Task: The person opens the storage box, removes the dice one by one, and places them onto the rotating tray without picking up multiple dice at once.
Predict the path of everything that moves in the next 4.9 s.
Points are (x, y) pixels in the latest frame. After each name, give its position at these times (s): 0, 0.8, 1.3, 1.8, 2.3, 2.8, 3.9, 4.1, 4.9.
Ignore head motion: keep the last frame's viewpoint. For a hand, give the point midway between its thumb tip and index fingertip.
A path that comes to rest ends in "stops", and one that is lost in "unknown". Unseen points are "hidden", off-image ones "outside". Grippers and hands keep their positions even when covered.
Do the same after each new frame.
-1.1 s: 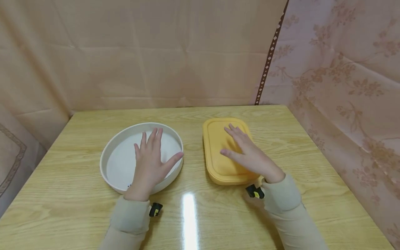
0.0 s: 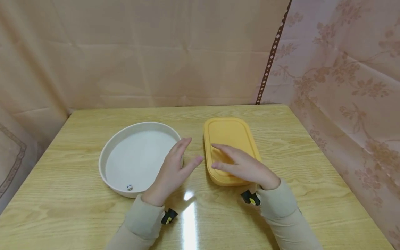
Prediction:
yellow plastic box lid: (231, 149) (231, 149) (231, 149) (231, 149) (231, 147) (232, 147) (231, 146) (231, 144) (233, 139)
left hand: (197, 147) (208, 161) (210, 164) (210, 164) (209, 164) (210, 169) (210, 169) (211, 169) (212, 166)
right hand: (212, 153) (209, 170) (214, 171) (217, 177) (220, 177) (221, 177) (216, 172) (215, 171) (221, 157)

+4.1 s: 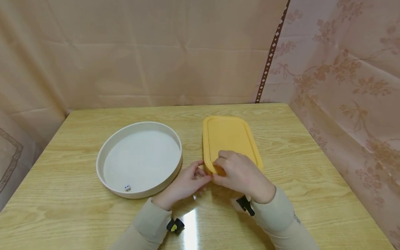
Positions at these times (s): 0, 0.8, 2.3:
yellow plastic box lid: (230, 144) (232, 139) (244, 122)
right hand: (214, 171) (220, 158) (254, 132)

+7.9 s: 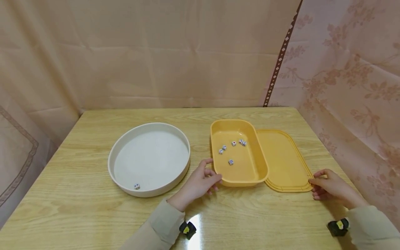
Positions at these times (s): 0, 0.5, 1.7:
left hand: (218, 167) (218, 169) (193, 160)

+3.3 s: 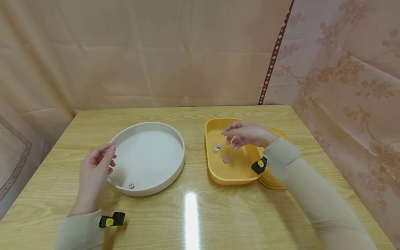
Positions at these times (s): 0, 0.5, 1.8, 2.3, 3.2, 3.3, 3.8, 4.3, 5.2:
small white die: (226, 160) (226, 160) (226, 160) (226, 160) (226, 161) (226, 160) (225, 160) (222, 153) (214, 137)
left hand: (116, 144) (107, 146) (108, 154) (111, 157) (112, 165) stops
right hand: (225, 134) (221, 145) (224, 162) (224, 164) (225, 164) (225, 165) (224, 164) (222, 156) (213, 140)

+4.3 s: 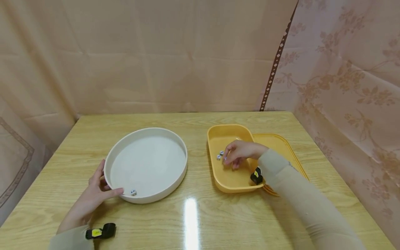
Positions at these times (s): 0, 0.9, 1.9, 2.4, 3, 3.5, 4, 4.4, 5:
small white die: (225, 159) (217, 143) (192, 142) (182, 149) (172, 156) (164, 158) (160, 164) (157, 164) (152, 167)
right hand: (225, 162) (216, 147) (190, 148) (180, 156) (170, 161) (162, 162) (158, 168) (155, 168) (151, 172)

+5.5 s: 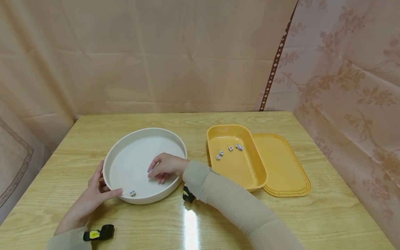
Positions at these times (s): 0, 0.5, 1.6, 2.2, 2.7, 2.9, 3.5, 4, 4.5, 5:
right hand: (150, 176) (150, 176) (146, 160) (160, 155) (179, 153) (186, 152) (202, 147) (213, 144) (219, 144) (219, 150)

